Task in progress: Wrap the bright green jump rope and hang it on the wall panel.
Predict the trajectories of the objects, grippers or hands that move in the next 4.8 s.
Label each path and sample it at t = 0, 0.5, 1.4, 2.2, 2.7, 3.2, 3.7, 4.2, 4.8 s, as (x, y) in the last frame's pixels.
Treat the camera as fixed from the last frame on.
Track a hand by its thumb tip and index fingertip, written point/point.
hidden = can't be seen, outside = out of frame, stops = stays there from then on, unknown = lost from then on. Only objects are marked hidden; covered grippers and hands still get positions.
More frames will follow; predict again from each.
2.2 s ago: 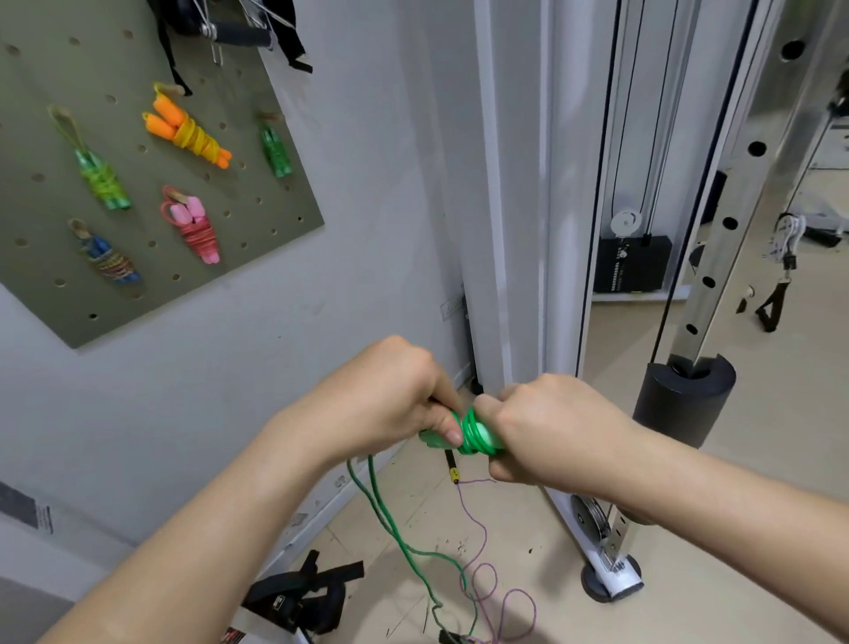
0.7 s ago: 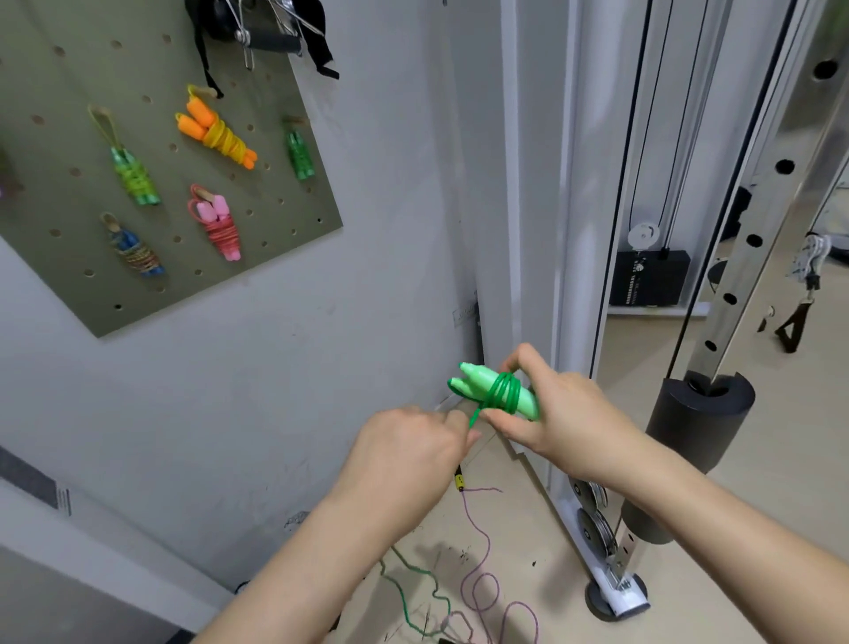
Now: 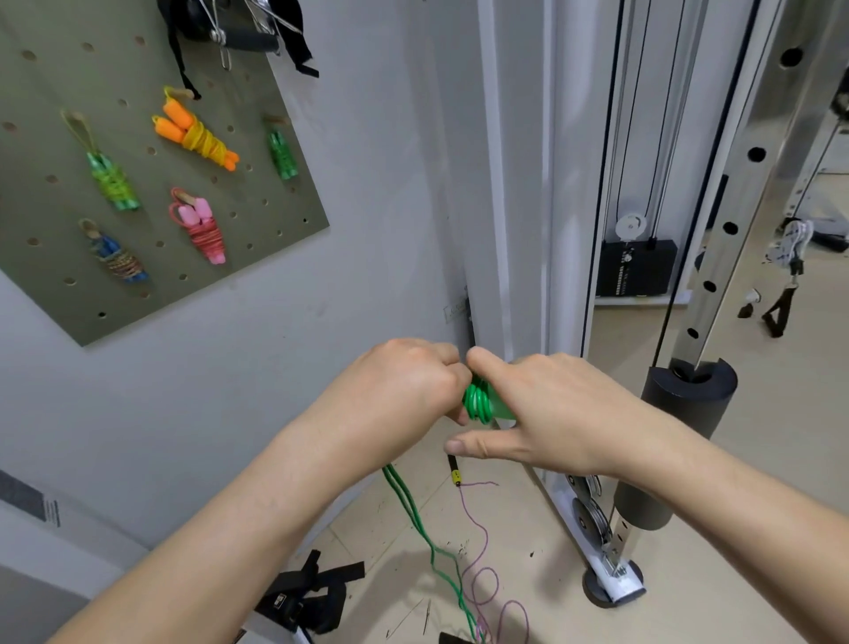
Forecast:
bright green jump rope: (480, 402) (478, 421) (481, 369) (466, 397) (462, 451) (483, 439) (478, 463) (465, 388) (465, 401)
left hand: (449, 415)/(435, 406) (468, 445)/(452, 422) (456, 376)/(463, 373) (448, 499)/(474, 487) (479, 428)/(472, 410) (496, 418)/(472, 414) (503, 426)/(493, 418) (454, 399)/(461, 396) (453, 426)/(424, 439)
right hand: (449, 448)/(490, 388) (449, 475)/(468, 399) (476, 350)/(476, 360) (455, 355)/(480, 393) (450, 376)/(486, 445) (477, 337)/(515, 390) (464, 360)/(488, 415) (496, 320)/(493, 366) (471, 334)/(491, 362)

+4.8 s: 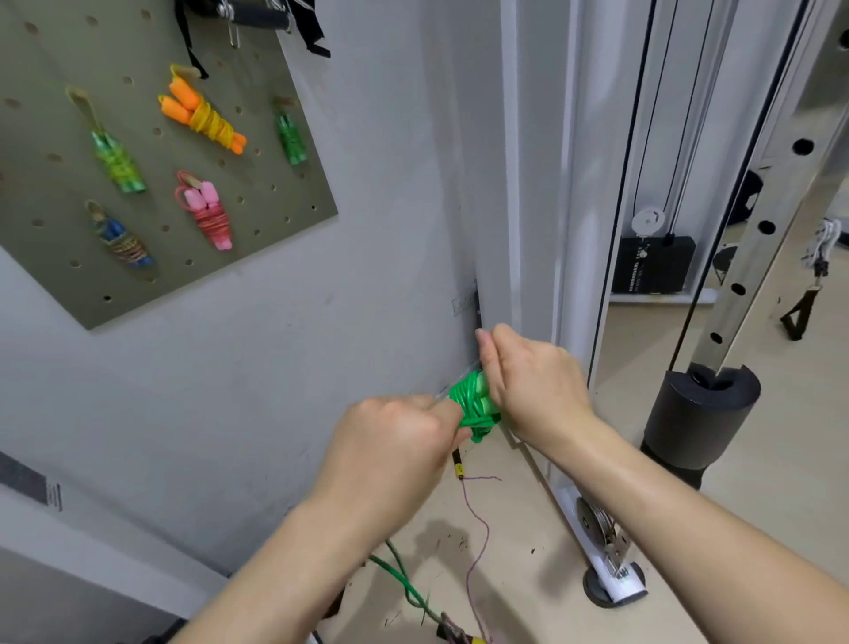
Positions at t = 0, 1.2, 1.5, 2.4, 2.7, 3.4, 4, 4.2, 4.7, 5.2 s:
bright green jump rope: (474, 405) (454, 364) (429, 395) (434, 418) (451, 382) (440, 412) (461, 437) (464, 449) (466, 416) (367, 288)
pink jump rope with black and yellow handles: (474, 564) (474, 564) (474, 564) (474, 564) (474, 564) (474, 564) (474, 564) (474, 564) (474, 564) (420, 544)
left hand: (460, 431)/(429, 443) (464, 413)/(466, 434) (408, 496)/(428, 474) (425, 389)/(441, 405) (468, 449)/(466, 444) (461, 453)/(427, 474) (452, 411)/(439, 419) (452, 412)/(440, 421) (451, 386)/(470, 407) (336, 280)/(356, 291)
right hand: (482, 334)/(502, 364) (505, 310)/(484, 350) (453, 332)/(462, 367) (455, 331)/(461, 369) (498, 323)/(496, 358) (443, 340)/(459, 349) (434, 355)/(464, 360) (430, 362)/(464, 374) (461, 296)/(452, 330) (424, 512)/(417, 488)

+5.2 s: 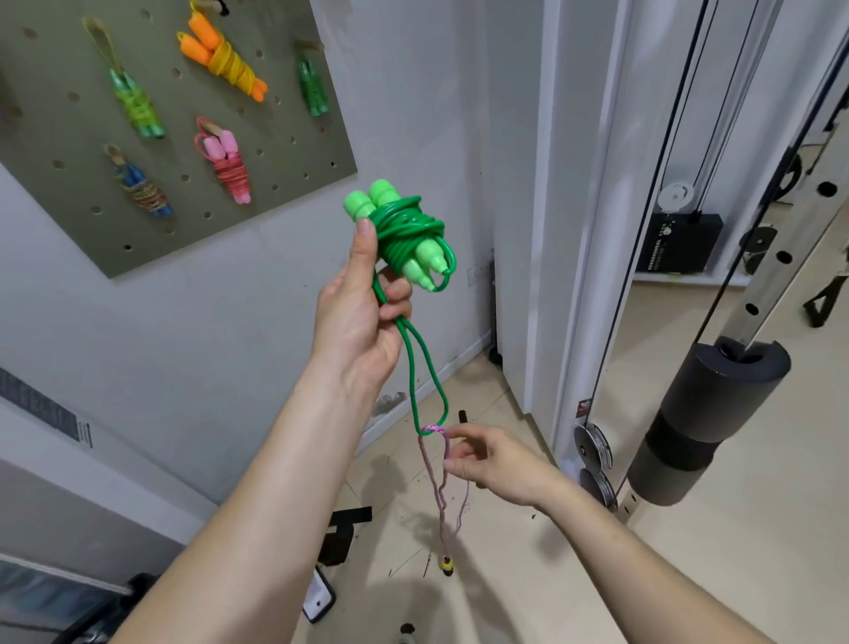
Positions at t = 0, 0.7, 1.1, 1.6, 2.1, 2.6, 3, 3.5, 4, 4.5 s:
bright green jump rope: (402, 234) (476, 324) (483, 419) (499, 410) (546, 376) (634, 458) (577, 470) (595, 437) (591, 430) (524, 413)
pink jump rope with black and yellow handles: (443, 491) (436, 517) (436, 517) (436, 517) (478, 493) (430, 433) (420, 429) (461, 496) (443, 418) (331, 327)
left hand: (371, 223)/(391, 237) (467, 319)/(467, 308) (486, 391)/(463, 365) (452, 456)/(456, 428) (498, 468)/(501, 466) (325, 390)/(336, 385) (403, 324)/(416, 330) (389, 537)/(406, 532) (427, 367)/(426, 379) (285, 249)/(282, 228)
right hand: (444, 465)/(437, 443) (443, 351)/(464, 249) (465, 442)/(461, 365) (479, 399)/(466, 383) (532, 364)/(521, 359) (635, 437)/(642, 446) (574, 450)/(581, 453) (588, 410)/(581, 415) (594, 408)/(595, 420) (526, 400)/(523, 406)

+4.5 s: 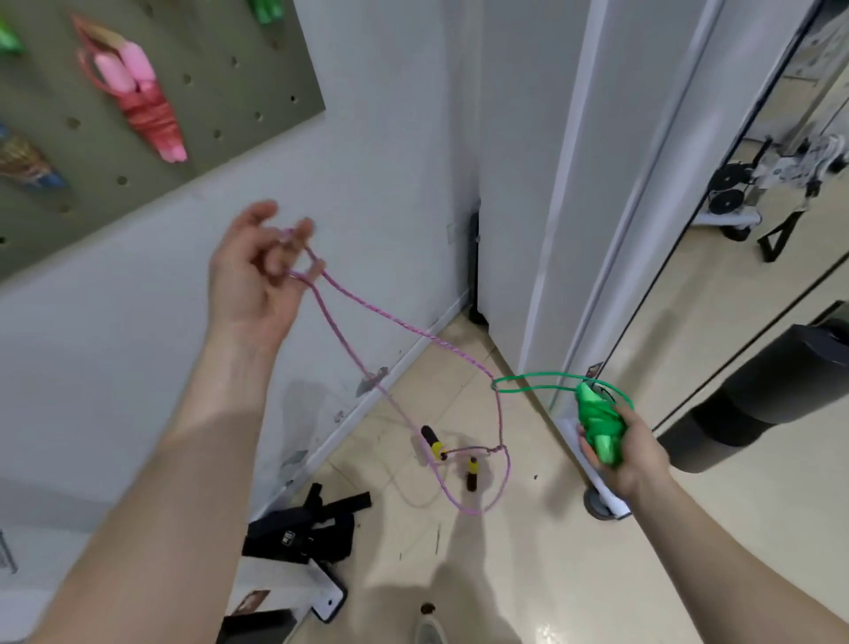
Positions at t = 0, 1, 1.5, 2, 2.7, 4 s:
bright green jump rope: (600, 422) (415, 309) (435, 287) (469, 335) (464, 263) (517, 403)
pink jump rope with black and yellow handles: (418, 392) (297, 303) (396, 389) (378, 376) (443, 368) (388, 341)
left hand: (280, 244)/(275, 213) (151, 175)/(109, 141) (368, 278)/(375, 294) (217, 271)/(227, 266) (378, 275)/(405, 289) (171, 182)/(211, 171)
right hand: (602, 408)/(595, 412) (389, 293)/(375, 310) (404, 271)/(401, 291) (445, 322)/(440, 335) (438, 247)/(424, 265) (491, 394)/(503, 384)

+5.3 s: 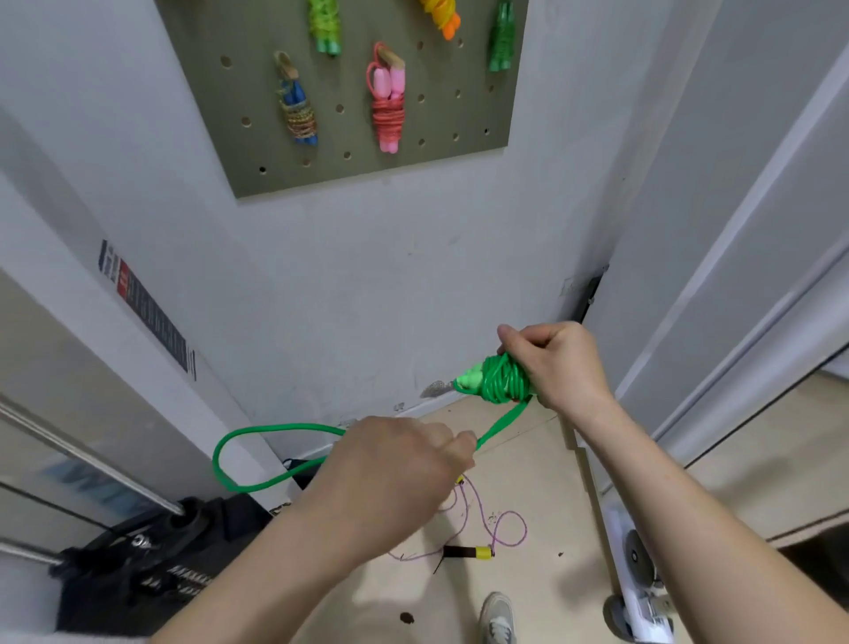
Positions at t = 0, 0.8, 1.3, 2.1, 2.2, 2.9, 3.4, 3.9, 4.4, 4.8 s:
bright green jump rope: (500, 380) (526, 383) (503, 419) (476, 405) (481, 395) (454, 423) (454, 423) (448, 431) (459, 419) (452, 395)
left hand: (452, 482)/(442, 472) (514, 408)/(531, 363) (493, 418)/(517, 376) (442, 388)/(456, 416) (441, 397)/(450, 430) (464, 410)/(464, 408) (425, 406)/(411, 397) (385, 459)/(392, 420) (423, 379)/(424, 371) (420, 372)/(410, 360)
right hand: (497, 327)/(504, 360) (551, 322)/(536, 359) (496, 378)/(472, 403) (459, 394)/(456, 381) (461, 391)/(468, 374) (420, 442)/(426, 412) (424, 435)/(427, 402) (419, 444)/(419, 415) (429, 420)/(426, 413) (417, 395)/(424, 390)

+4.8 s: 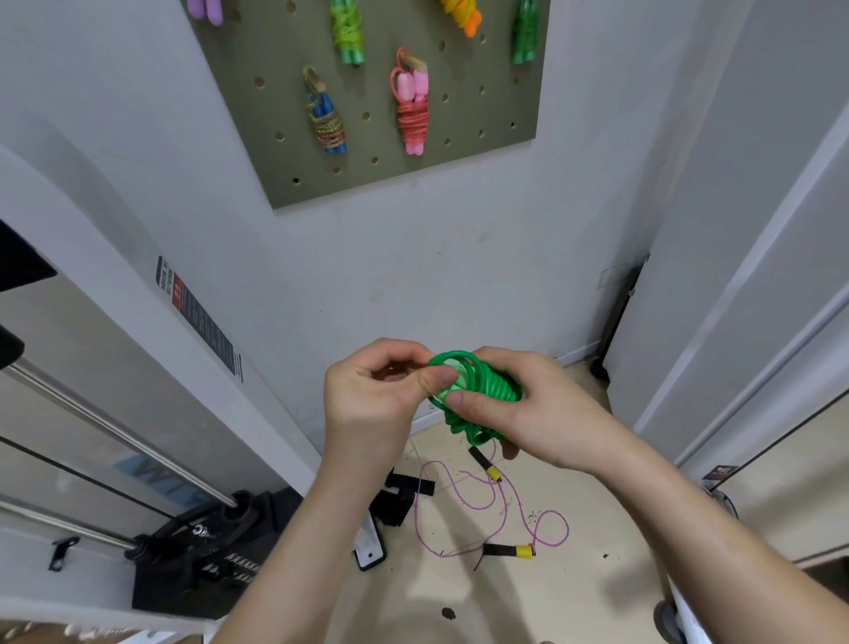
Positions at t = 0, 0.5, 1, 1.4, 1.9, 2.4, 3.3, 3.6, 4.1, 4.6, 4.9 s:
bright green jump rope: (479, 394) (475, 414) (485, 424) (502, 426) (515, 402) (544, 432) (454, 368) (490, 347) (504, 211) (469, 43) (490, 10)
left hand: (447, 372)/(436, 361) (454, 384)/(450, 379) (448, 398)/(446, 392) (467, 397)/(477, 393) (476, 381)/(482, 358) (436, 392)/(425, 381) (462, 310)/(477, 301) (467, 242)/(477, 258) (484, 135)/(493, 135) outside outside
right hand: (444, 395)/(451, 389) (439, 415)/(458, 405) (447, 417)/(451, 416) (460, 407)/(462, 414) (497, 372)/(475, 372) (519, 414)/(505, 414) (448, 363)/(447, 345) (483, 278)/(481, 295) (492, 142)/(493, 172) outside outside

